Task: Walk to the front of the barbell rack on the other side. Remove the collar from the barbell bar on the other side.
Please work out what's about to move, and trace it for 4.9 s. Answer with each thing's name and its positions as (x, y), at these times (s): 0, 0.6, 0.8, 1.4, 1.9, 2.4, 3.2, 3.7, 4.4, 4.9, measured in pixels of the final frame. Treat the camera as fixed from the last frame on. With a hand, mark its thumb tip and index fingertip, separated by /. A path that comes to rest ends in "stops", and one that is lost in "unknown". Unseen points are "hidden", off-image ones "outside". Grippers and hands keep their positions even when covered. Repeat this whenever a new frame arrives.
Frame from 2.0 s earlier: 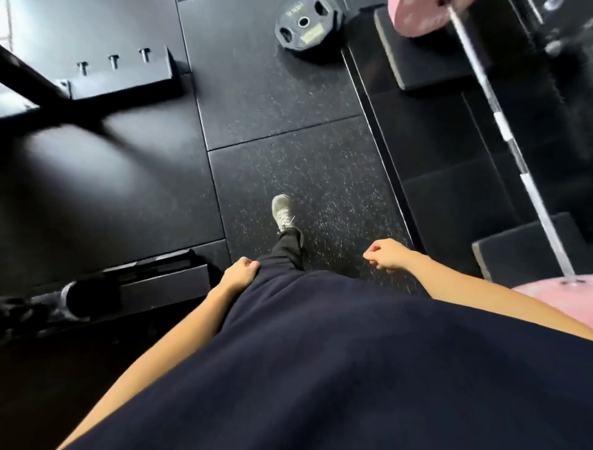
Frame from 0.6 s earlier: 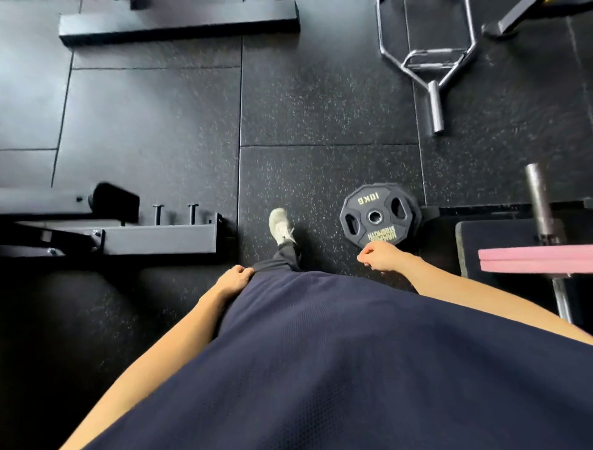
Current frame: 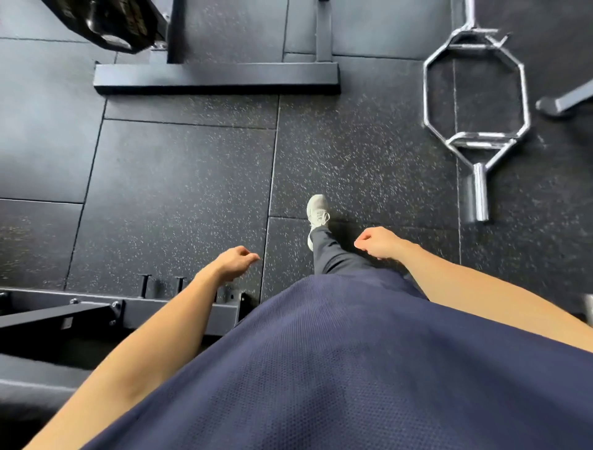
left hand: (258, 255)/(251, 262) (198, 163)/(200, 176) (159, 142)/(168, 154) (48, 87)/(60, 101) outside/(13, 101) outside/(6, 107) outside outside unknown
right hand: (355, 244)/(357, 248) (254, 87)/(261, 92) (206, 62)/(213, 66) (82, 7)/(92, 13) outside outside outside outside unknown

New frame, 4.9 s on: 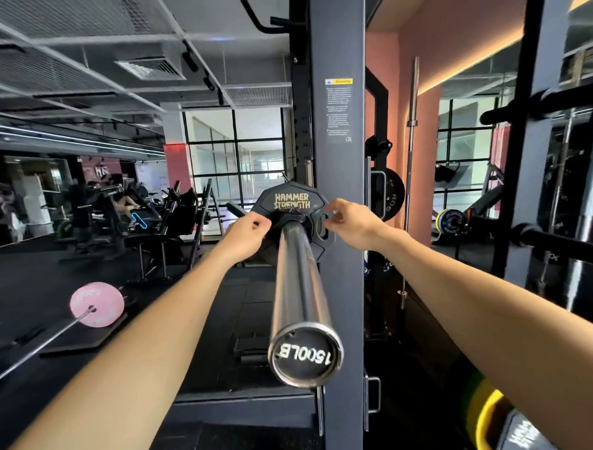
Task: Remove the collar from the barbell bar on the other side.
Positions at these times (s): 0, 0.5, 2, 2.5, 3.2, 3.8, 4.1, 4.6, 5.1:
black barbell collar: (293, 225) (293, 224) (296, 221) (298, 228) (300, 278) (295, 415) outside (93, 373) (139, 342)
left hand: (270, 220)/(271, 225) (270, 221)/(268, 238) (293, 212)/(289, 217) (288, 220)/(285, 229) (287, 257)/(314, 286) (275, 423)/(310, 448) outside outside/(57, 360) (121, 381)/(125, 336)
right hand: (325, 219)/(324, 211) (325, 231)/(315, 232) (309, 207)/(312, 218) (325, 221)/(320, 232) (353, 255)/(346, 282) (382, 360)/(373, 423) (183, 404)/outside (124, 355)/(136, 366) (155, 332)/(157, 341)

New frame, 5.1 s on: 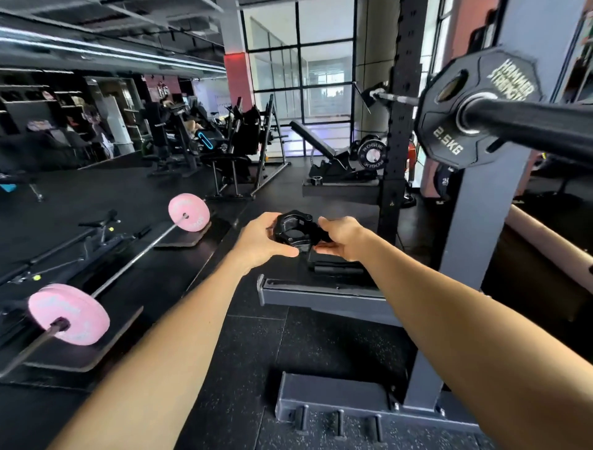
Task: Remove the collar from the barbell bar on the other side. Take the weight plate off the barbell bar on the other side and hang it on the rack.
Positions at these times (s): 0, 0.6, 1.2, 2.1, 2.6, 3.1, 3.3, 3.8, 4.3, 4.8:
black barbell collar: (296, 230) (298, 266) (299, 284) stops
black 2.5 kg weight plate: (477, 109) (477, 109) (477, 109) (477, 109) (477, 109) (477, 109) (477, 109) (479, 108) (465, 114) (504, 125)
left hand: (299, 258)/(288, 222) (300, 274)/(292, 254) (301, 289)/(292, 277) (290, 271)/(278, 248) (353, 250)/(333, 214) (508, 233)/(466, 181) (509, 187)/(474, 143) (457, 105)/(443, 73) (451, 81)/(448, 61) (473, 90)/(447, 76)
right hand: (317, 221)/(315, 230) (309, 256)/(311, 263) (308, 273)/(310, 277) (304, 260)/(310, 248) (369, 244)/(378, 212) (559, 238)/(561, 191) outside (543, 128)/(560, 102) (514, 128)/(528, 116) outside

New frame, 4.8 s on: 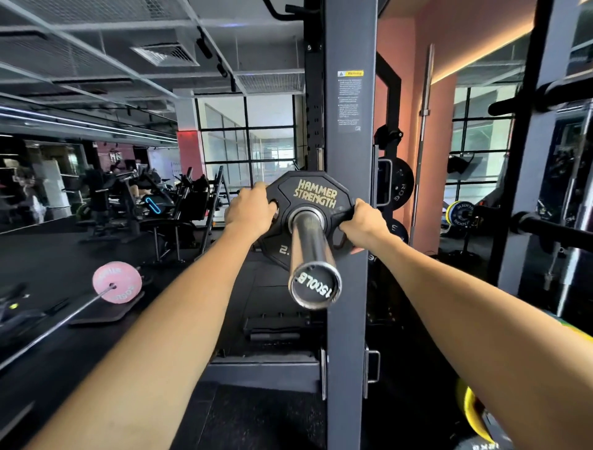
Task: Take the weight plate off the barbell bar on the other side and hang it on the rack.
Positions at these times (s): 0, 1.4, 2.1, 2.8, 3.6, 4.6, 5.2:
black 2.5 kg weight plate: (307, 220) (419, 258) (513, 206) outside outside outside (554, 96)
left hand: (270, 200)/(260, 189) (327, 216)/(302, 218) (464, 172)/(438, 177) (582, 147)/(557, 153) outside (589, 64)/(577, 66) (538, 78)/(530, 78)
right hand: (347, 225)/(347, 218) (553, 256)/(523, 235) outside/(582, 186) outside outside outside (588, 94)/(582, 93)

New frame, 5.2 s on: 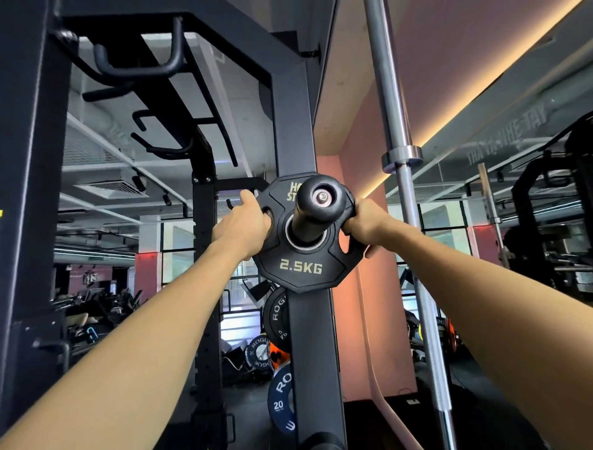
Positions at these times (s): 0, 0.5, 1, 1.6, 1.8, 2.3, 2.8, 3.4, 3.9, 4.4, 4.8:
left hand: (263, 211)/(251, 211) (255, 232)/(248, 234) (234, 327)/(213, 290) unknown
right hand: (349, 227)/(343, 227) (345, 231)/(355, 229) (327, 320)/(344, 288) outside unknown

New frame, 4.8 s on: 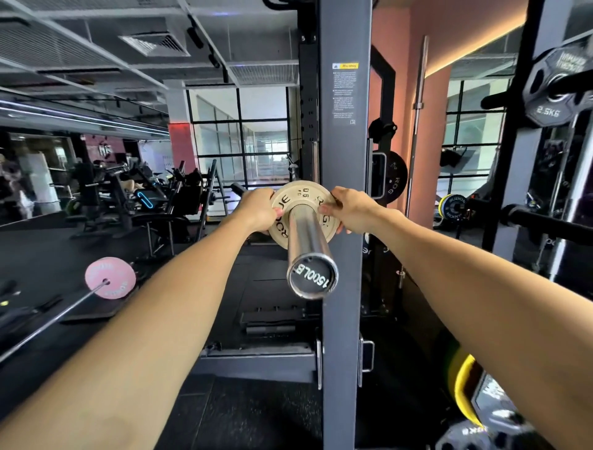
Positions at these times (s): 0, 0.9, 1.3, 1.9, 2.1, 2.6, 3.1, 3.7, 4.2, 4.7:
small cream Rogue weight plate: (303, 215) (318, 260) (392, 217) (479, 180) (492, 172) (540, 156) outside outside outside (590, 78)
left hand: (280, 207)/(276, 203) (277, 252)/(269, 247) (364, 197)/(356, 197) (473, 167)/(467, 163) (486, 160)/(479, 159) (538, 142)/(537, 140) outside outside outside (590, 64)/outside
right hand: (318, 206)/(328, 209) (367, 257)/(378, 258) (468, 204)/(487, 210) (541, 166)/(538, 169) (543, 162)/(541, 165) (588, 146)/(583, 149) outside outside outside outside

